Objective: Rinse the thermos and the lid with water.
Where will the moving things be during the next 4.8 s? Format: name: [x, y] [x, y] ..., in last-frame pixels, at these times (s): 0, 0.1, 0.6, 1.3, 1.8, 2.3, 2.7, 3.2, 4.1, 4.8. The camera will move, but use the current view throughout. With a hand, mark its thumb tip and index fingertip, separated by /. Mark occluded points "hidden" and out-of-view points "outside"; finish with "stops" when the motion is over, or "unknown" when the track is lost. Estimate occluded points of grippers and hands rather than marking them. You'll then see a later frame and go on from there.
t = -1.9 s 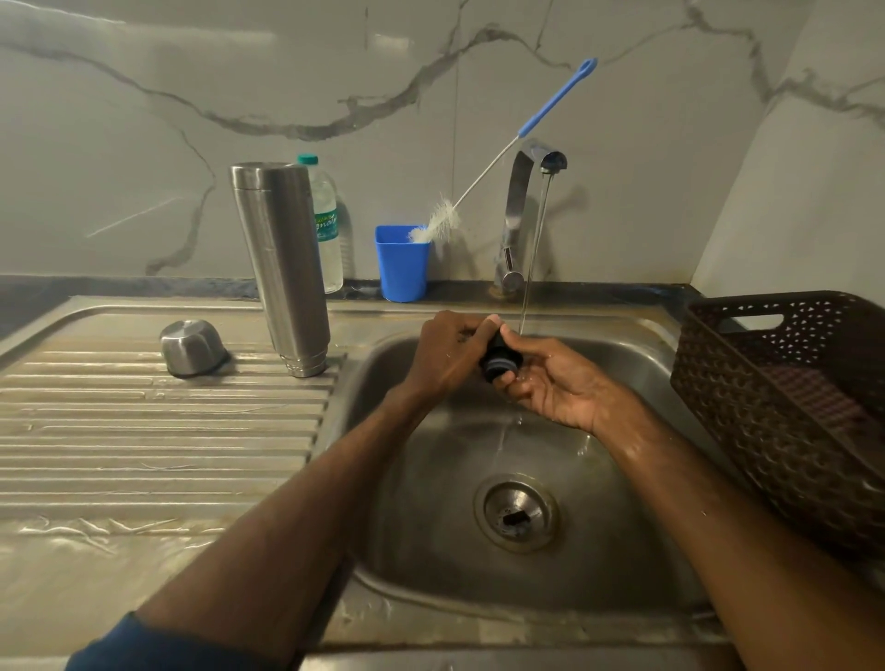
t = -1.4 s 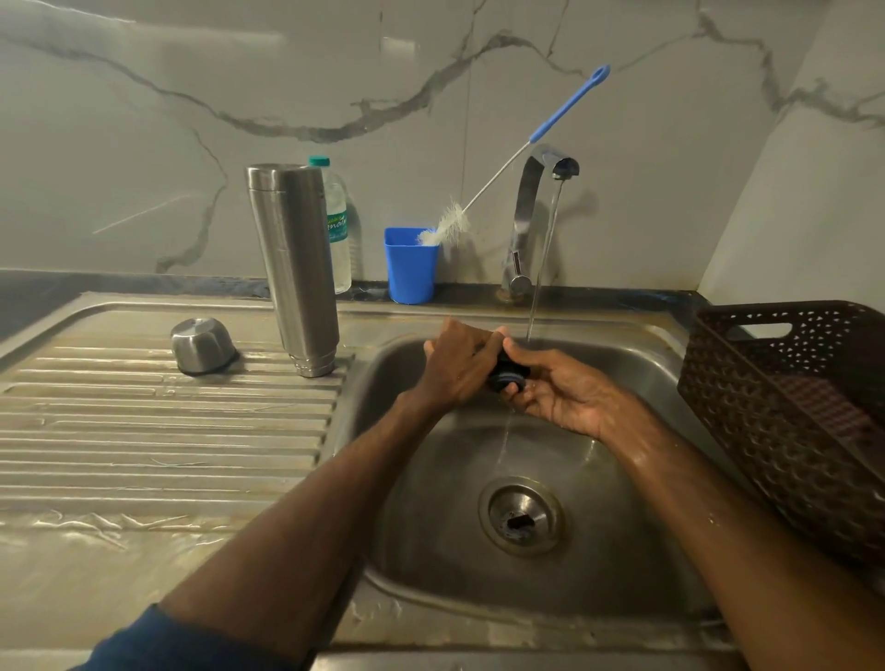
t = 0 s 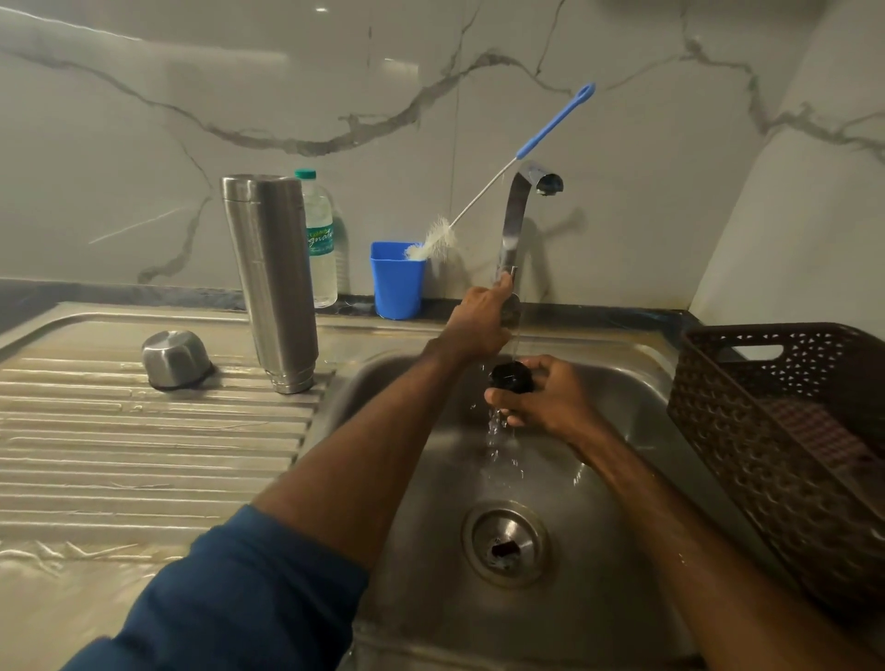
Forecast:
black thermos stopper: [512, 378] [513, 378] [514, 379] [521, 427] [510, 399] [510, 401] [512, 389] [513, 392] [487, 382] [335, 362]
left hand: [498, 333]/[502, 276] [490, 334]/[502, 274] [464, 397]/[474, 375] [462, 416]/[468, 388] [463, 417]/[470, 395] [488, 385]/[485, 418] [467, 379]/[482, 395] [466, 377]/[468, 383] [487, 377]/[477, 384] [351, 367]/[341, 340]
right hand: [485, 401]/[513, 369] [486, 399]/[513, 367] [480, 388]/[516, 367] [508, 444]/[509, 438] [487, 404]/[506, 389] [492, 431]/[503, 385] [489, 397]/[503, 373] [489, 396]/[510, 371] [469, 419]/[490, 359] [331, 414]/[356, 350]

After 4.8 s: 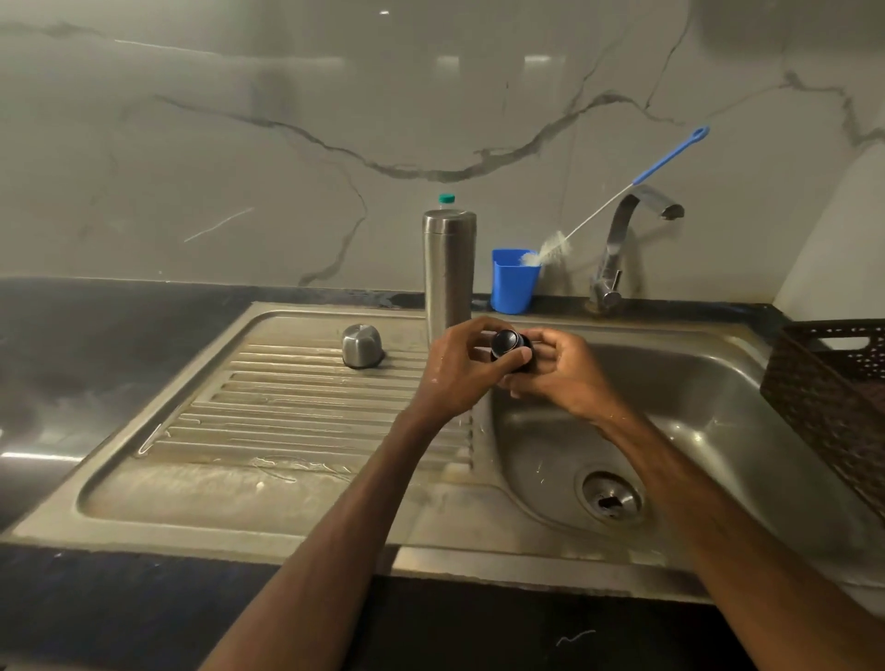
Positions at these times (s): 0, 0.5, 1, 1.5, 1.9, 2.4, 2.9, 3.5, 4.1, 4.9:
black thermos stopper: [510, 349] [406, 308] [399, 312] [407, 341] stops
steel thermos cup lid: [362, 346] [362, 346] hidden hidden hidden [371, 345] [368, 339] [605, 338] [623, 366] [618, 370]
left hand: [526, 352]/[511, 332] [434, 303]/[420, 297] [402, 309]/[401, 286] [409, 358]/[403, 320] [423, 364]/[405, 320] [385, 365]/[377, 322] [389, 359]/[359, 320] [603, 380]/[587, 330] [599, 309]/[633, 275] [574, 335]/[576, 291]
right hand: [505, 386]/[514, 340] [465, 365]/[465, 352] [485, 358]/[485, 353] [489, 362]/[487, 356] [487, 366]/[484, 360] [488, 370]/[486, 365] [509, 353]/[507, 348] [601, 338]/[598, 326] [602, 377]/[621, 349] [596, 387]/[612, 360]

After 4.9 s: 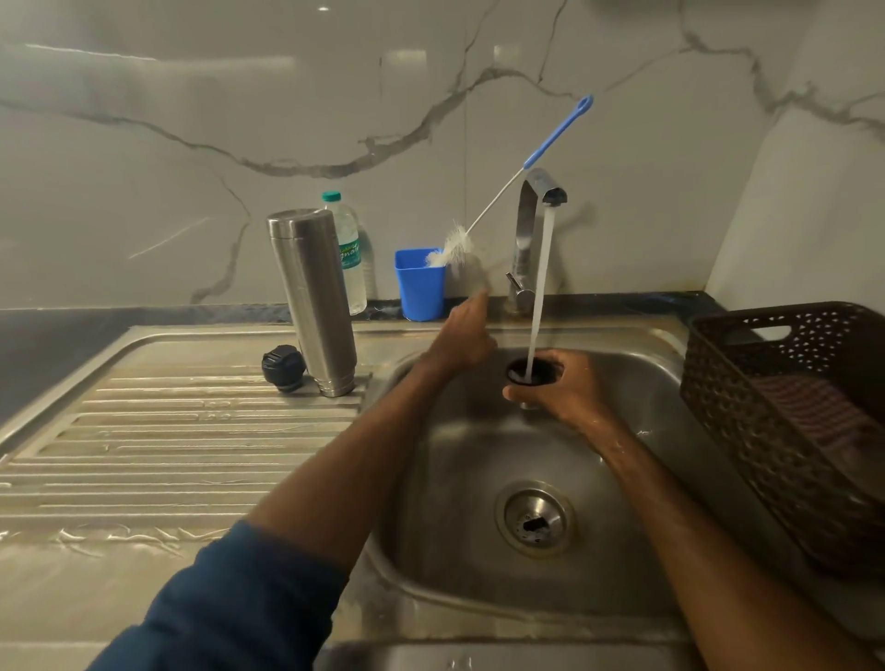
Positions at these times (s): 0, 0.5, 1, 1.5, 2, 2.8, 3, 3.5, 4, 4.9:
steel thermos cup lid: [532, 378] [532, 377] [537, 368] [532, 376] [527, 366] [534, 351] [538, 350] [539, 349] [533, 370] [533, 348]
left hand: [482, 342]/[483, 292] [506, 329]/[521, 285] [485, 336]/[488, 278] [501, 352]/[510, 371] [521, 359]/[527, 358] [523, 404]/[503, 366] [527, 405]/[510, 369] [526, 410]/[513, 374] [532, 405]/[515, 372] [519, 345]/[536, 367]
right hand: [504, 400]/[525, 366] [505, 392]/[525, 364] [508, 385]/[535, 355] [509, 377]/[527, 364] [542, 347]/[516, 371] [511, 367]/[529, 348] [514, 363]/[533, 343] [516, 362]/[536, 342] [518, 369]/[527, 368] [519, 360]/[529, 348]

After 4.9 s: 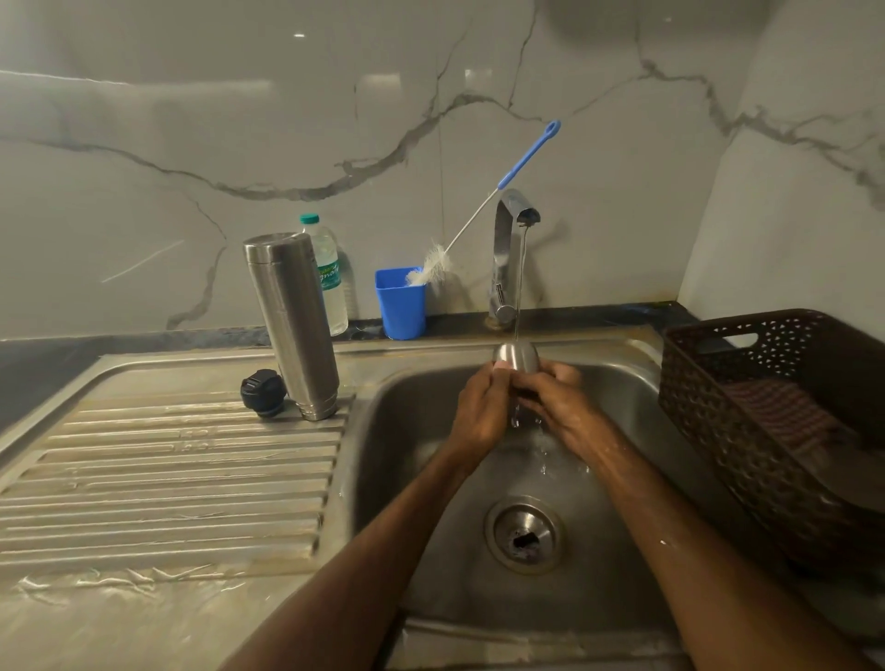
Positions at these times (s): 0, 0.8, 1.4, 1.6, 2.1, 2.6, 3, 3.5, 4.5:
steel thermos cup lid: [516, 364] [526, 379] [511, 360] [519, 360] [528, 356] [528, 357] [520, 366] stops
left hand: [501, 362]/[519, 383] [502, 348]/[511, 368] [502, 338]/[523, 340] [515, 335]/[524, 340] [542, 349]/[538, 330] [509, 337]/[524, 341] [496, 344]/[515, 360] [504, 337]/[516, 362] [536, 367]/[512, 340]
right hand: [502, 376]/[512, 363] [494, 407]/[526, 335] [513, 356]/[516, 351] [531, 346]/[518, 358] [540, 354]/[515, 348] [538, 348]/[519, 353] [529, 346]/[514, 367] [515, 347]/[519, 367] [507, 382]/[519, 343]

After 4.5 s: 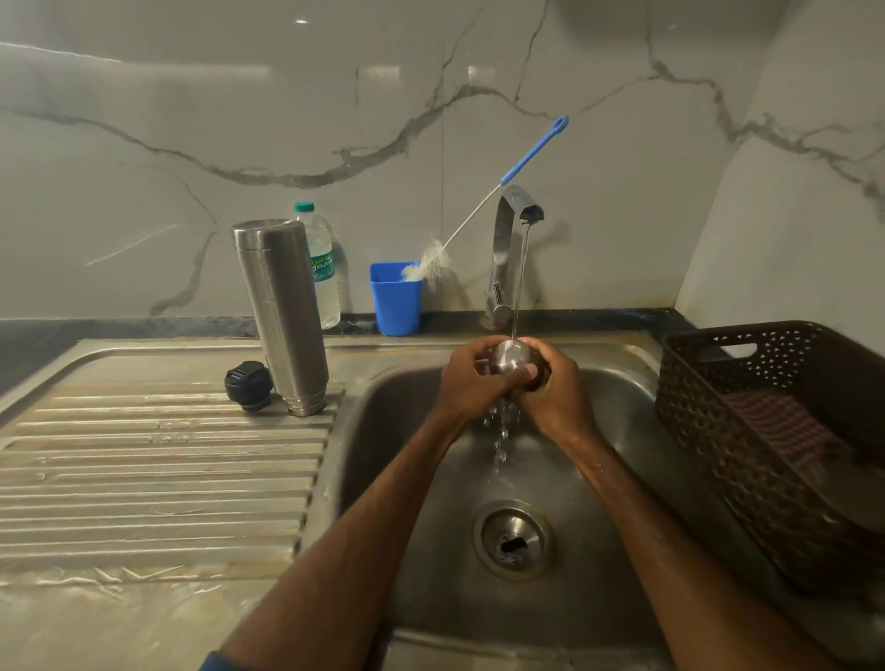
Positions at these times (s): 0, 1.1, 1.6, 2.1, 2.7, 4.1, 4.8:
steel thermos cup lid: [514, 362] [515, 359] [519, 351] [517, 370] [515, 371] [499, 411] [485, 384]
left hand: [532, 369]/[508, 340] [493, 335]/[520, 342] [506, 337]/[507, 330] [482, 322]/[484, 314] [485, 339]/[498, 286] [460, 428]/[462, 406] [465, 433]/[457, 380]
right hand: [501, 383]/[515, 343] [519, 350]/[523, 346] [509, 360]/[518, 354] [491, 390]/[518, 357] [493, 390]/[517, 362] [475, 436]/[499, 402] [451, 407]/[487, 368]

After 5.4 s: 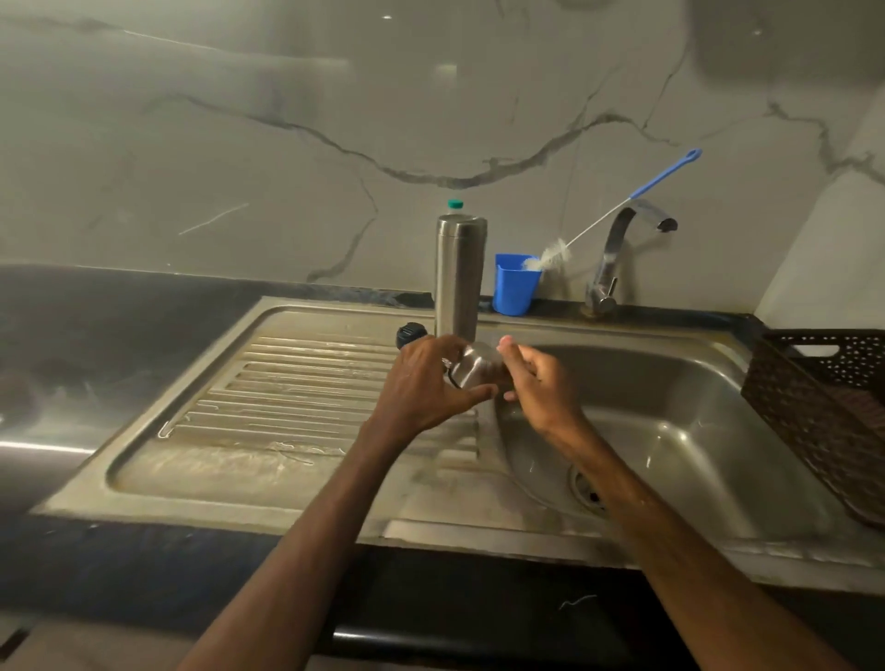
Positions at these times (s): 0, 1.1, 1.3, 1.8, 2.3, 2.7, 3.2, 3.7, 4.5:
steel thermos cup lid: [474, 367] [371, 339] [373, 338] [365, 343] stops
steel thermos body: [458, 286] [458, 286] [458, 286] [458, 286] [469, 288] [601, 282] [609, 362] [606, 350] [600, 362]
left hand: [495, 387]/[465, 349] [390, 352]/[360, 333] [388, 349]/[359, 333] [404, 336]/[406, 291] [423, 346]/[438, 298] [450, 349]/[474, 328] [605, 312]/[618, 363] [614, 357]/[603, 365] [597, 335]/[619, 364]
right hand: [503, 340]/[489, 357] [514, 356]/[510, 364] [511, 362]/[509, 369] [449, 312]/[498, 275] [443, 307]/[477, 277] [556, 314]/[597, 293] [610, 380]/[610, 323] [637, 345]/[626, 346] [629, 340]/[620, 332]

